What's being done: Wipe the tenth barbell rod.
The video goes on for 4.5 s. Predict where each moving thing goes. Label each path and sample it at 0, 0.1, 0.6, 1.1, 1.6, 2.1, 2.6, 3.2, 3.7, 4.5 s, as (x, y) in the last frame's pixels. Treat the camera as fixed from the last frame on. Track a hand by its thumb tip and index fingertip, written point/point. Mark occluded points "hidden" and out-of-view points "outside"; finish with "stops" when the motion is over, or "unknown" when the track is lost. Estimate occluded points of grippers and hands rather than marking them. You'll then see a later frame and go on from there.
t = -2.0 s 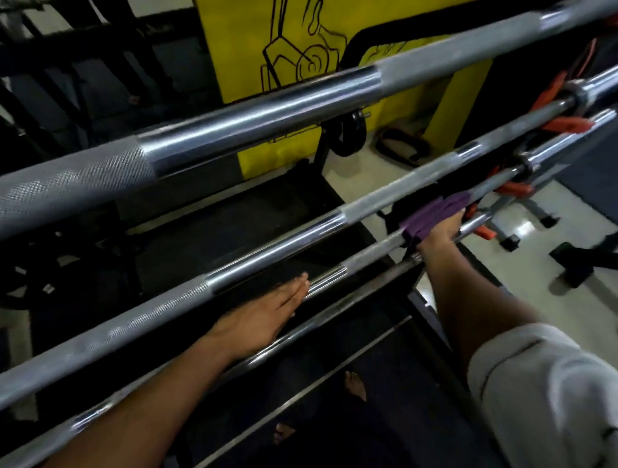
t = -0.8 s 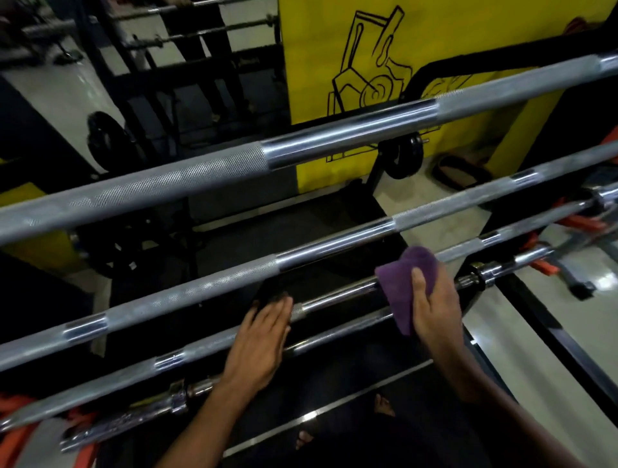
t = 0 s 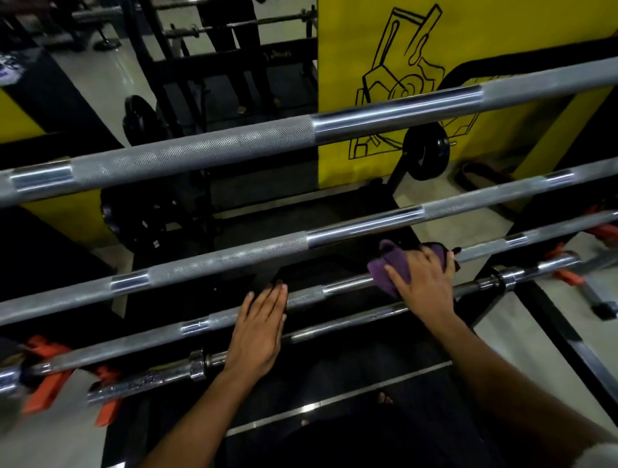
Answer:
purple cleaning cloth: (401, 265) (394, 266) (351, 326) (404, 315) (381, 335) (370, 351) (397, 272) (387, 268) (334, 319) (312, 302)
left hand: (281, 315)/(281, 287) (281, 316)/(282, 287) (283, 315)/(283, 288) (284, 321)/(287, 287) (302, 344)/(319, 312) (317, 381)/(342, 355) (250, 321)/(287, 304) (252, 315)/(286, 304) (252, 317)/(286, 304) (164, 331)/(150, 321)
right hand: (389, 268)/(401, 260) (378, 268)/(391, 262) (360, 341)/(355, 313) (431, 315)/(421, 312) (419, 347)/(401, 338) (403, 371)/(401, 359) (427, 279)/(404, 265) (422, 260)/(397, 259) (338, 293)/(348, 303) (300, 308)/(300, 282)

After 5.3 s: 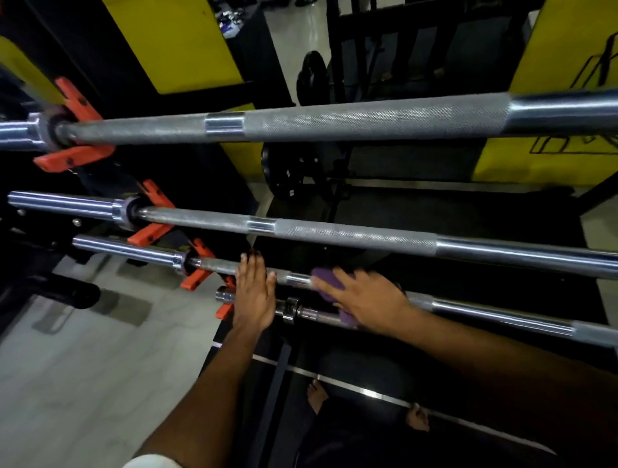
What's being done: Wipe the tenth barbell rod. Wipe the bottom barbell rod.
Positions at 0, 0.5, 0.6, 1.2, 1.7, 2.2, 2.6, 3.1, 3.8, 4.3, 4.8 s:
purple cleaning cloth: (338, 293) (372, 303) (342, 298) (360, 300) (385, 307) outside outside outside outside outside (28, 415)
left hand: (270, 271)/(256, 254) (272, 273)/(257, 252) (272, 273)/(257, 253) (272, 274)/(259, 252) (275, 354)/(256, 322) outside outside outside outside outside (13, 410)/(40, 381)
right hand: (341, 307)/(316, 276) (351, 301)/(347, 270) (326, 297)/(322, 266) (353, 300)/(342, 271) (383, 320)/(376, 294) outside outside outside outside outside (52, 400)/(56, 393)

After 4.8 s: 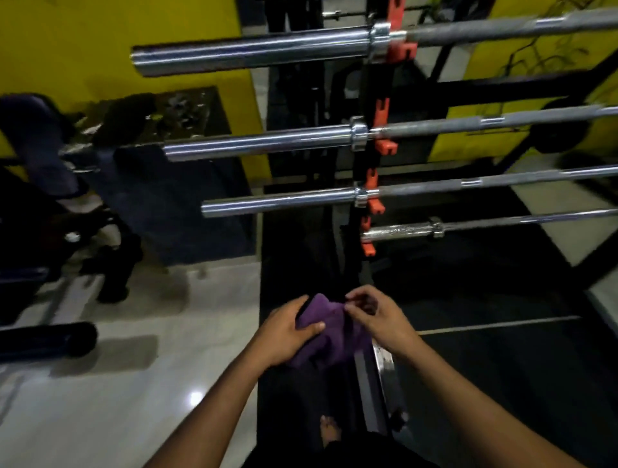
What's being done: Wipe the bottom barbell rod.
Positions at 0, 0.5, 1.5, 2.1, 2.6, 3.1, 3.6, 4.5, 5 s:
purple cleaning cloth: (328, 333) (375, 267) (445, 191) (412, 196) (408, 193) (406, 194) (432, 190) (493, 196) (495, 202)
left hand: (325, 325)/(319, 302) (373, 289)/(387, 268) (362, 197)/(372, 185) (361, 198)/(373, 186) (361, 197)/(375, 185) (361, 195)/(374, 184) (367, 196)/(381, 182) (497, 175)/(496, 169) (493, 216)/(525, 215)
right hand: (344, 312)/(346, 304) (398, 250)/(373, 256) (431, 179)/(439, 177) (414, 183)/(421, 179) (400, 184)/(410, 181) (408, 179)/(415, 176) (435, 176)/(437, 169) (522, 213)/(514, 206) (522, 233)/(502, 206)

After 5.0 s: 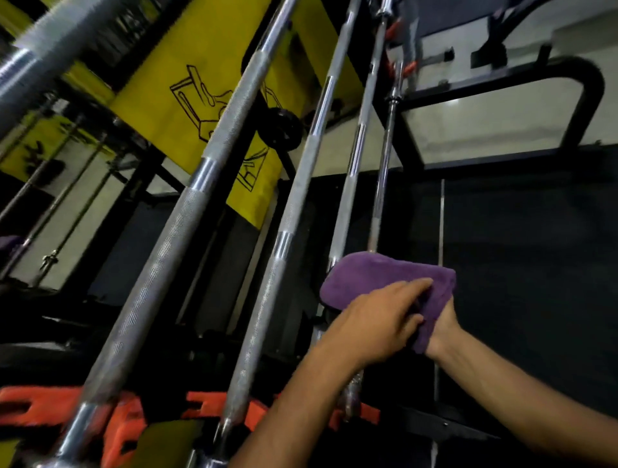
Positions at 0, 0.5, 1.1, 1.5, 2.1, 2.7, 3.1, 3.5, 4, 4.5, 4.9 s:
purple cleaning cloth: (391, 291) (398, 253) (350, 202) (341, 251) (348, 215) (347, 285) (329, 274) (320, 361) (328, 272) (318, 356) (327, 330)
left hand: (422, 317)/(429, 278) (303, 234)/(291, 198) (298, 234)/(291, 198) (297, 234)/(288, 198) (298, 234)/(288, 197) (294, 268)/(285, 232) (256, 352)/(265, 297) (257, 351)/(265, 299) (255, 353)/(266, 297) (264, 347)/(266, 298) (256, 350)/(264, 297)
right hand: (437, 274)/(398, 284) (427, 235)/(405, 233) (359, 181)/(347, 195) (346, 223)/(334, 229) (354, 195)/(338, 210) (356, 267)/(339, 271) (331, 246)/(319, 260) (311, 337)/(301, 347) (326, 242)/(325, 257) (304, 336)/(311, 333) (312, 307)/(319, 313)

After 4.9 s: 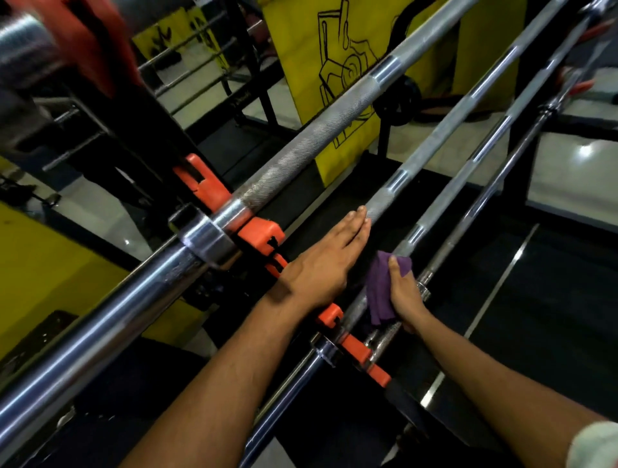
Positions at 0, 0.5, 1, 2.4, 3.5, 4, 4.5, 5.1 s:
purple cleaning cloth: (384, 285) (345, 341) (334, 357) (301, 373) (334, 405) (325, 390) outside outside
left hand: (335, 258)/(366, 217) (260, 444)/(273, 409) outside/(239, 434) outside/(232, 432) outside/(238, 430) outside/(239, 430) outside/(236, 428) outside/(255, 467)
right hand: (386, 256)/(380, 268) (332, 354)/(343, 324) (331, 364)/(335, 345) (295, 382)/(302, 350) (354, 391)/(343, 383) (346, 360)/(331, 365) (309, 452)/(314, 436) outside/(299, 458)

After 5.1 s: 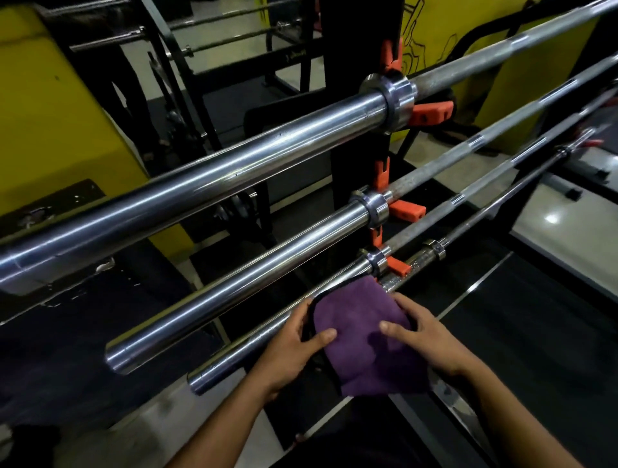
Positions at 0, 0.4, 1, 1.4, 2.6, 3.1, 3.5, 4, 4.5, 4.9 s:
purple cleaning cloth: (365, 336) (368, 347) (371, 380) (378, 387) (406, 377) (390, 377) (393, 368) (390, 280) (340, 284) (355, 273)
left hand: (337, 332)/(332, 306) (344, 338)/(343, 325) (338, 350)/(360, 340) (346, 379)/(350, 365) (357, 366)/(366, 365) (345, 378)/(349, 346) (336, 335)/(344, 322) (276, 367)/(291, 330) (245, 356)/(283, 327) (252, 361)/(284, 329)
right hand: (377, 326)/(373, 301) (387, 339)/(374, 326) (388, 390)/(396, 377) (405, 398)/(402, 385) (431, 341)/(417, 332) (424, 390)/(420, 332) (415, 377)/(424, 375) (345, 289)/(352, 282) (316, 289)/(339, 278) (321, 285)/(333, 270)

